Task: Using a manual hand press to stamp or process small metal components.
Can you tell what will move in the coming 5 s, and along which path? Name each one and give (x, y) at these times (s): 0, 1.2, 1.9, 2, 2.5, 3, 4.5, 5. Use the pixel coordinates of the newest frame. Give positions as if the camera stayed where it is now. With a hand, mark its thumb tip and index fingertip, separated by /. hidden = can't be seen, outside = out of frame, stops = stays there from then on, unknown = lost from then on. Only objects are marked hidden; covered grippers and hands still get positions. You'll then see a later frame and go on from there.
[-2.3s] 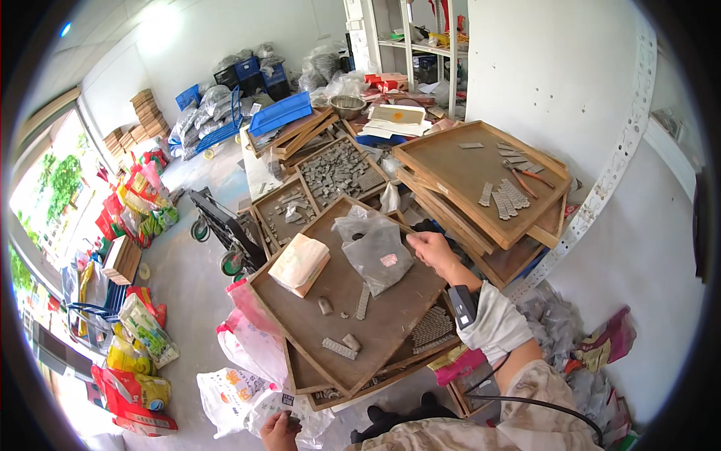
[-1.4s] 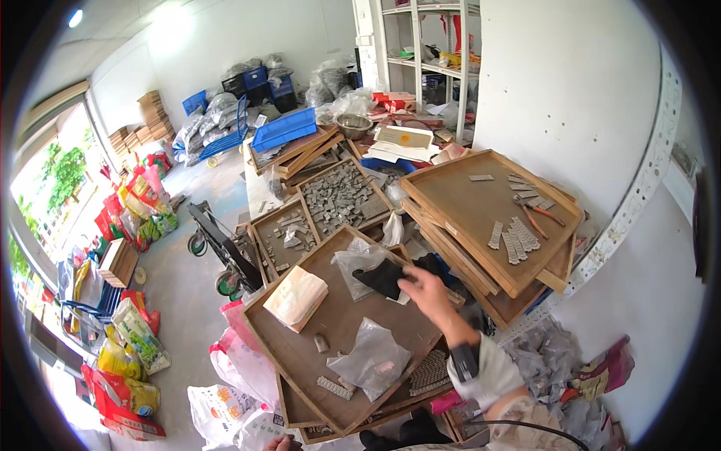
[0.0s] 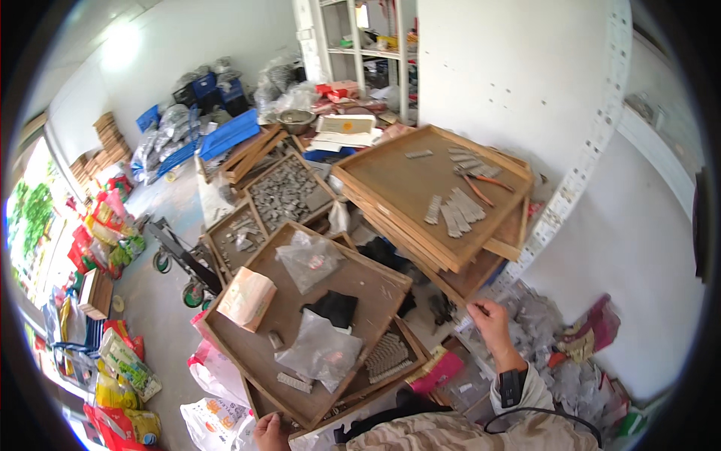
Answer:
small gray metal pieces: hidden outside outside outside outside outside (252, 446) (248, 415)
left hand: (271, 416)/(275, 411) outside/(266, 449) outside/(274, 450) outside outside outside (241, 441)/(245, 437) (251, 416)/(250, 409)
right hand: (468, 307)/(468, 309) (486, 248)/(487, 248) (487, 246)/(486, 243) (489, 245)/(488, 243) (491, 280)/(496, 280) (517, 229)/(514, 247) (523, 261)/(514, 272) (440, 326)/(441, 330)

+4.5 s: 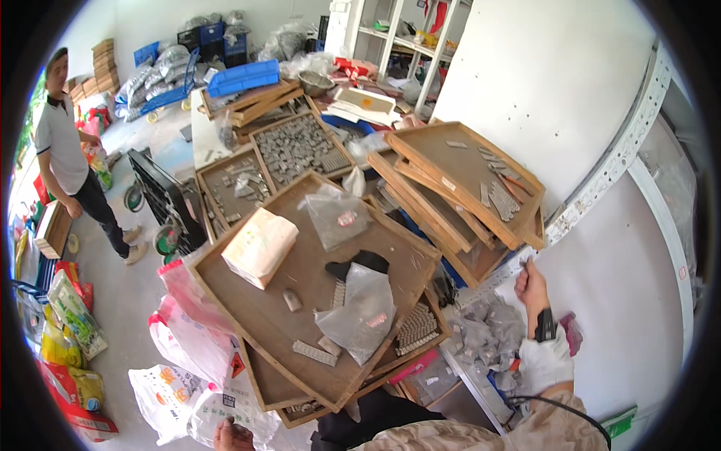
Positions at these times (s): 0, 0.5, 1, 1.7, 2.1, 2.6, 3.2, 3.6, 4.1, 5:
small gray metal pieces: (238, 430) (235, 390) hidden hidden hidden hidden outside hidden hidden outside
left hand: (225, 423)/(229, 418) (240, 392)/(236, 383) (259, 343)/(241, 334) (226, 365)/(231, 364) (283, 422)/(288, 420) outside unknown
right hand: (530, 258)/(521, 266) (456, 304)/(454, 309) (425, 258)/(436, 262) (461, 389)/(459, 391) (435, 425)/(433, 436) (332, 438)/(333, 439) outside outside outside outside

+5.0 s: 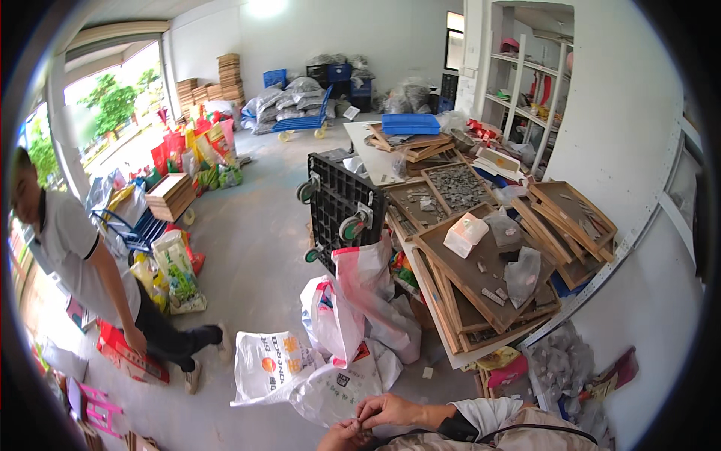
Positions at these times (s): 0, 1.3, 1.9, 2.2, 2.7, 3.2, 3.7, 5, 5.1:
small gray metal pieces: (357, 423) hidden outside outside outside hidden hidden hidden hidden
left hand: (355, 423)/(365, 424) outside outside outside outside unknown
right hand: (366, 426)/(362, 424) (346, 383)/(346, 386) (196, 428)/(200, 428) (147, 419)/(151, 421) (90, 391)/(94, 394) (80, 378)/(83, 380) (67, 370)/(70, 372) (78, 389)/(82, 390) (78, 388)/(83, 389)

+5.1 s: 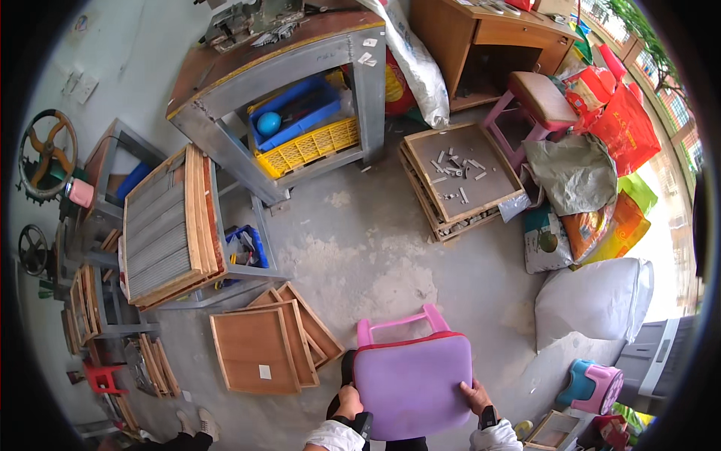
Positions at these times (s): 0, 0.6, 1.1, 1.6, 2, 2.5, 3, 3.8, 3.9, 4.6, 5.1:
pink stool with purple cushion: (412, 384) (356, 280) (328, 240) (321, 229) stops
small gray metal pieces: hidden hidden hidden hidden (322, 121) (279, 51) outside hidden hidden hidden hidden
left hand: (353, 386)/(358, 387) (287, 288)/(296, 285) (272, 275)/(272, 277) (371, 188)/(364, 184) (320, 107)/(304, 109) (287, 47)/(268, 45) (244, 180)/(231, 179) (227, 164)/(220, 165) (226, 164)/(219, 166) (248, 144)/(242, 136) (292, 128)/(286, 115)
right hand: (460, 386)/(462, 376) (410, 272)/(419, 266) (366, 220)/(376, 218) (372, 204)/(362, 220) (331, 123)/(324, 136) (287, 52)/(284, 60) outside outside outside (399, 172)/(389, 176) (412, 171)/(403, 168)

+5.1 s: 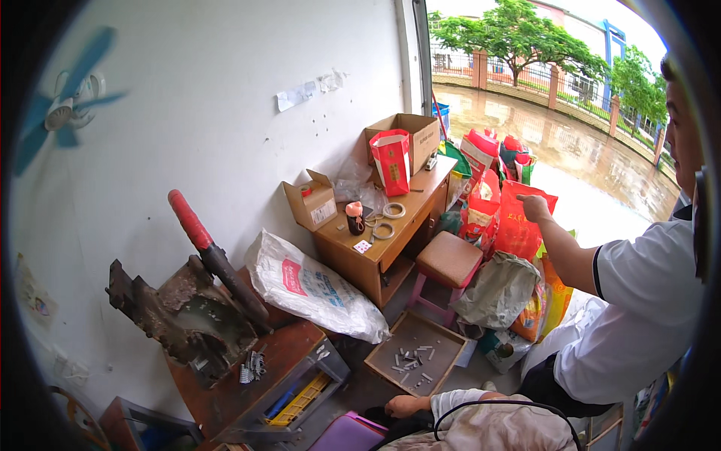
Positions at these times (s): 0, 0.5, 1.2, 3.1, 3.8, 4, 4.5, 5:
left hand: (326, 445)/(313, 435) outside/(309, 444) outside outside outside (472, 443)/(472, 442) outside outside
right hand: (393, 417)/(387, 415) (388, 414)/(381, 412) (434, 403)/(432, 398) (346, 420)/(340, 419) (351, 449)/(346, 449) (350, 447)/(345, 447) (354, 422)/(350, 421) (376, 416)/(374, 414)

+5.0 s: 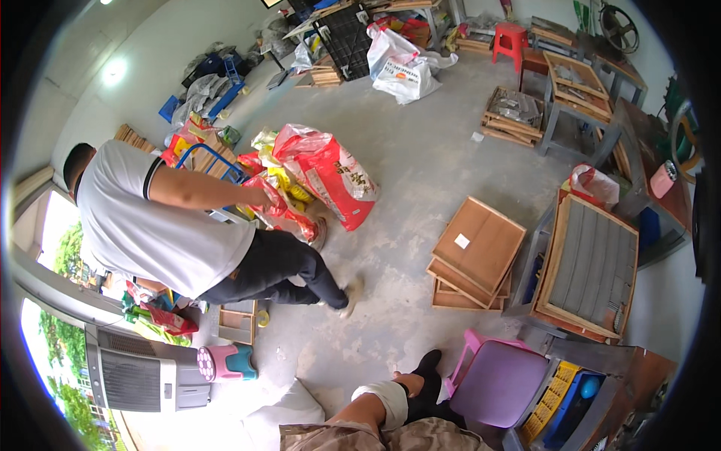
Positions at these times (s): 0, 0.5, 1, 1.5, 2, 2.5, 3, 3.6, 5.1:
left hand: (408, 394)/(408, 389) (401, 403)/(405, 402) (390, 379)/(393, 378) (422, 374)/(423, 369) (437, 370)/(434, 364) (477, 407)/(473, 399) (558, 428)/(561, 424) (546, 412)/(549, 400) (612, 427)/(621, 420)
right hand: (478, 439)/(480, 436) (468, 448)/(468, 445) outside outside/(432, 449) outside outside/(467, 450) outside/(479, 447) outside (501, 442)/(500, 442)

